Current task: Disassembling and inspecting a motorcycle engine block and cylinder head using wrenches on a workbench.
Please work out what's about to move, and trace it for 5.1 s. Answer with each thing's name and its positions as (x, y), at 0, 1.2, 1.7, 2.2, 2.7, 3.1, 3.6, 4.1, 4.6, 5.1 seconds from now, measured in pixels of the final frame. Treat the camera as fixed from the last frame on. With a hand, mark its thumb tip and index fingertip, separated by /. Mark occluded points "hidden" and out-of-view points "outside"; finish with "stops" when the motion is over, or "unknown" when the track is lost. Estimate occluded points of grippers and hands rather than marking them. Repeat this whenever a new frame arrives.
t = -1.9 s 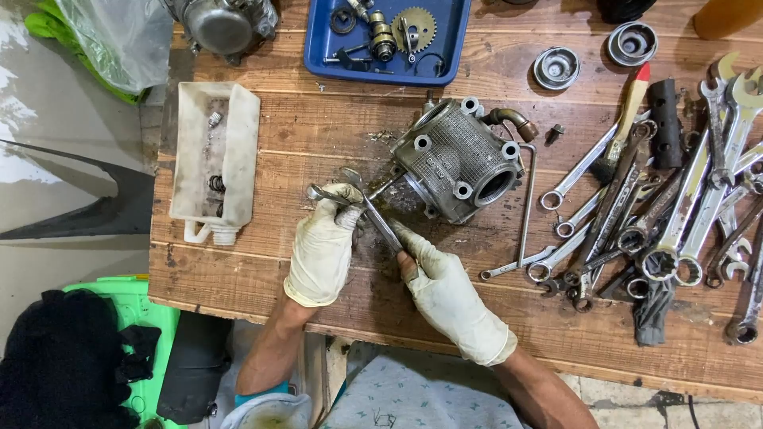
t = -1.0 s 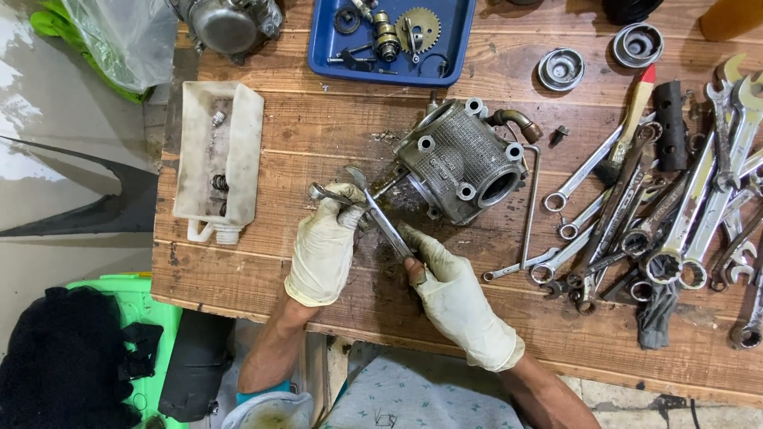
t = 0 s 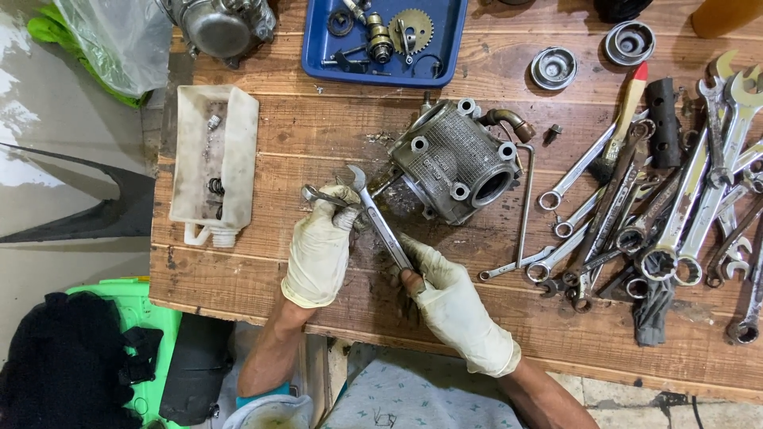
large silver combination wrench: (383, 226) (378, 224) (397, 205) (377, 221) (378, 224) (378, 225) (385, 220) (376, 222) (380, 216) (436, 180)
left hand: (353, 205)/(349, 197) (362, 204)/(358, 201) (364, 197)/(359, 194) (367, 200)/(364, 198) (370, 205)/(367, 203) (372, 208)/(370, 206) (366, 200)/(363, 199) (366, 199)/(363, 199) (360, 201)/(357, 203) (359, 206)/(356, 207)
right hand: (404, 267)/(393, 236) (399, 265)/(390, 229) (415, 251)/(412, 213) (401, 264)/(392, 225) (396, 260)/(389, 231) (400, 263)/(390, 224) (403, 264)/(400, 231) (396, 267)/(390, 233) (401, 264)/(398, 231) (437, 237)/(454, 197)

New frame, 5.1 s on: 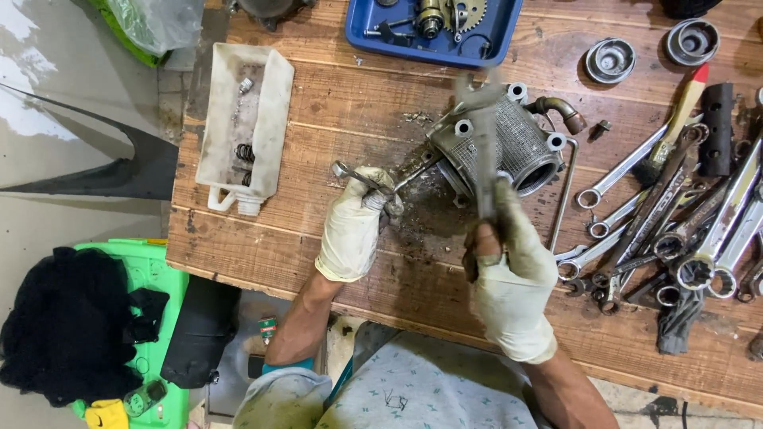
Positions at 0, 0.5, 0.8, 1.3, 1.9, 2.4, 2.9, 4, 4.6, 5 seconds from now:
large silver combination wrench: (485, 164) (459, 172) (413, 207) (449, 249) (468, 263) stops
small silver combination wrench: (362, 179) (360, 186) (357, 190) (334, 184) (326, 178) (315, 180) (293, 201) (335, 234) (354, 170) (362, 159)
long dark bolt: (408, 180) (404, 181) (397, 189) (398, 188) (405, 180) (400, 182) (384, 194) (424, 249) (490, 269) (507, 272)
short metal rocker shaft: hidden hidden hidden hidden hidden (424, 159) (425, 159) (483, 218) (532, 219) (544, 220)
left hand: (391, 186)/(388, 187) (379, 188)/(380, 189) (380, 188)/(378, 190) (372, 196)/(370, 198) (382, 196)/(375, 216) (378, 193)/(373, 229) (359, 210)/(359, 213) (390, 260)/(395, 254) (376, 207)/(368, 212) (400, 185)/(392, 146)
right hand: (481, 223)/(505, 183) (459, 227)/(477, 186) (431, 256)/(433, 224) (496, 308)/(484, 263) (477, 290)/(501, 248) (616, 235)/(534, 210) (473, 231)/(455, 216) (452, 235)/(455, 222) (494, 244)/(502, 231) (509, 246)/(518, 234)

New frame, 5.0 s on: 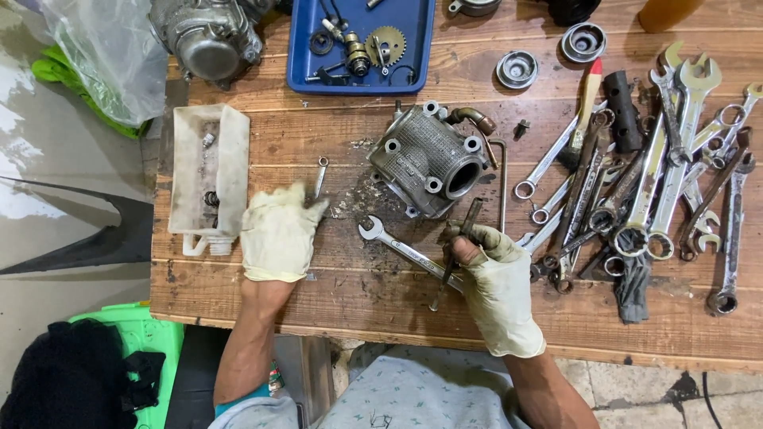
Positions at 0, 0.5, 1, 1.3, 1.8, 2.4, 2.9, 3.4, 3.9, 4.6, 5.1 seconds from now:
grey metal cylinder head: (428, 160) (425, 162) (425, 164) (434, 152) (438, 145) (442, 142) (440, 145) (439, 145) (441, 144) stops
long dark bolt: (451, 265) (457, 250) (460, 219) (490, 176) (504, 183) (501, 206) (581, 210) (554, 232) (463, 274) (457, 290) (471, 284)
short metal rocker shaft: (473, 212) (488, 204) (491, 159) (503, 107) (538, 116) (532, 147) (678, 156) (631, 178) (491, 232) (483, 253) (504, 238)
small metal rocker arm: hidden hidden hidden hidden hidden hidden hidden hidden hidden (349, 146) (331, 72)
left hand: (348, 203)/(336, 170) (395, 169)/(392, 121) (398, 213)/(382, 166) (417, 241)/(412, 205) (405, 200)/(405, 181) (413, 183)/(412, 180) (409, 180)/(415, 178) (418, 167)/(421, 194) (406, 178)/(409, 179) (343, 165)/(344, 188) (325, 75)/(328, 69)
right hand: (448, 240)/(455, 229) (459, 223)/(468, 215) (468, 180)/(472, 174) (484, 130)/(487, 126) (519, 136)/(524, 132) (517, 168)/(526, 167) (630, 182)/(630, 165) (579, 203)/(598, 215) (462, 249)/(472, 249) (462, 272)/(463, 259) (476, 254)/(478, 257)

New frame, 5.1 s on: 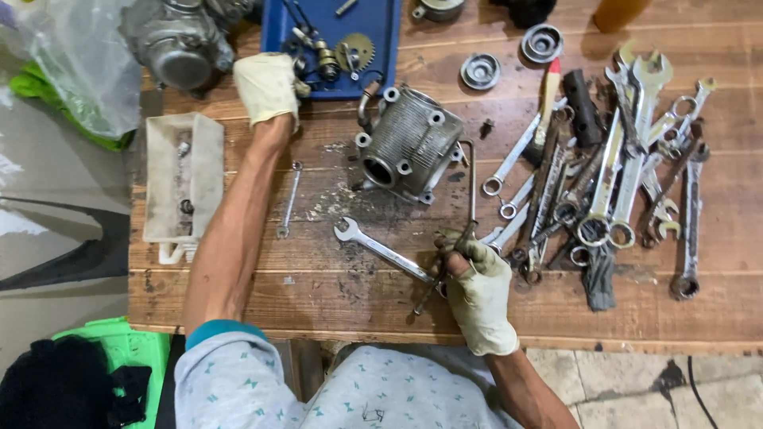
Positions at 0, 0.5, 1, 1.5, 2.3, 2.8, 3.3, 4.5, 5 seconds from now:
long dark bolt: (438, 279) (449, 279) (446, 294) (405, 253) (414, 246) (460, 243) (467, 235) (431, 208) (439, 203)
short metal rocker shaft: (467, 232) (469, 225) (442, 224) (386, 195) (404, 170) (486, 185) (474, 169) (435, 108) (458, 113)
left hand: (291, 82)/(294, 76) (419, 240)/(434, 192) (466, 242)/(469, 229) (416, 206)/(412, 202) (411, 189)/(420, 196) (484, 230)/(496, 206) (484, 217)/(476, 196) (464, 150)/(452, 132) (462, 146)/(459, 128)
right hand: (441, 249)/(444, 252) (445, 250)/(452, 245) (432, 261)/(440, 256) (408, 291)/(402, 286) (443, 287)/(428, 274) (454, 240)/(449, 234) (459, 258)/(453, 229) (429, 249)/(430, 239) (426, 251)/(437, 241)

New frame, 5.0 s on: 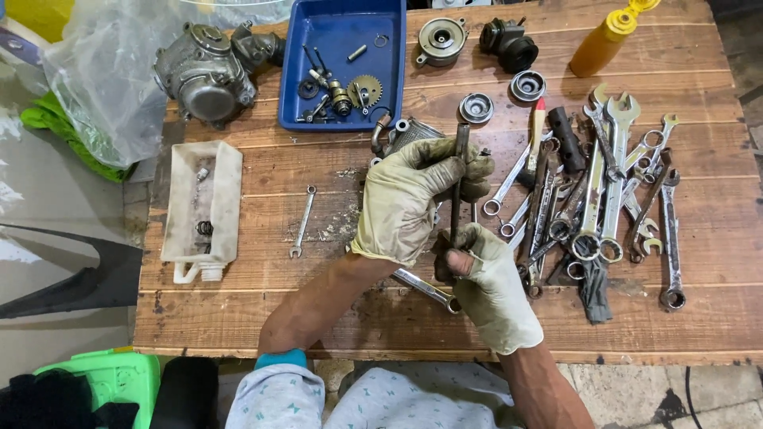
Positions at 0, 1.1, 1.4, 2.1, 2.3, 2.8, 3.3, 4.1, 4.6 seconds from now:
grey metal cylinder head: (411, 136) (411, 136) (427, 168) (409, 168) (407, 166) (404, 170) (410, 174) (414, 158) (415, 167)
long dark bolt: (455, 211) (519, 229) (506, 201) (479, 114) (401, 76) (364, 94) stops
short metal rocker shaft: (463, 139) (377, 47) stops
left hand: (478, 159)/(473, 145) (396, 112)/(402, 99) (411, 175)/(400, 105) (385, 196)/(375, 139) (377, 194)/(358, 133) (382, 186)/(359, 128) (385, 165)/(375, 130) (379, 136)/(380, 131) (383, 139)/(386, 142)
right hand: (443, 256)/(451, 249) (526, 262)/(534, 244) (515, 226)/(527, 215) (475, 146)/(472, 134) (425, 83)/(403, 90) (425, 149)/(446, 114) (427, 194)/(434, 176) (411, 149)/(417, 142) (424, 168)/(431, 156)

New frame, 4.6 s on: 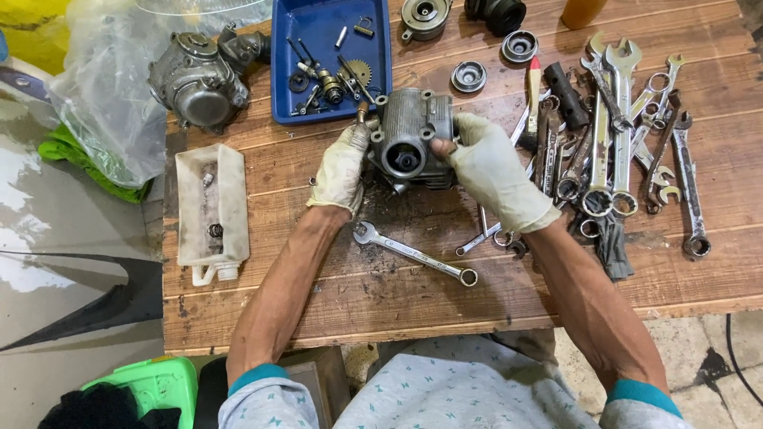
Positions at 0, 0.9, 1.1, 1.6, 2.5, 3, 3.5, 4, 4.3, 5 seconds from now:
large silver combination wrench: (415, 254) (415, 254) (415, 254) (415, 254) (415, 254) (415, 254) (412, 249) (442, 279) (561, 216) (581, 137)
grey metal cylinder head: (412, 139) (423, 155) (424, 156) (416, 147) (424, 170) (402, 180) (410, 173) (417, 173) (424, 169) (421, 165)
left hand: (377, 117)/(382, 121) (302, 110)/(301, 94) (321, 102)/(322, 92) (409, 185)/(378, 101) (392, 191)/(404, 102) (382, 153)/(376, 105) (368, 153)/(357, 118) (406, 197)/(401, 133) (446, 195)/(410, 136) (440, 189)/(407, 127)
right hand: (420, 139)/(426, 127) (444, 178)/(447, 151) (444, 177)/(447, 154) (461, 184)/(473, 156) (471, 202)/(479, 178) (442, 227)/(447, 202) (436, 269)/(442, 252) (475, 315)/(475, 298) (574, 248)/(567, 237) (490, 192)/(494, 154)

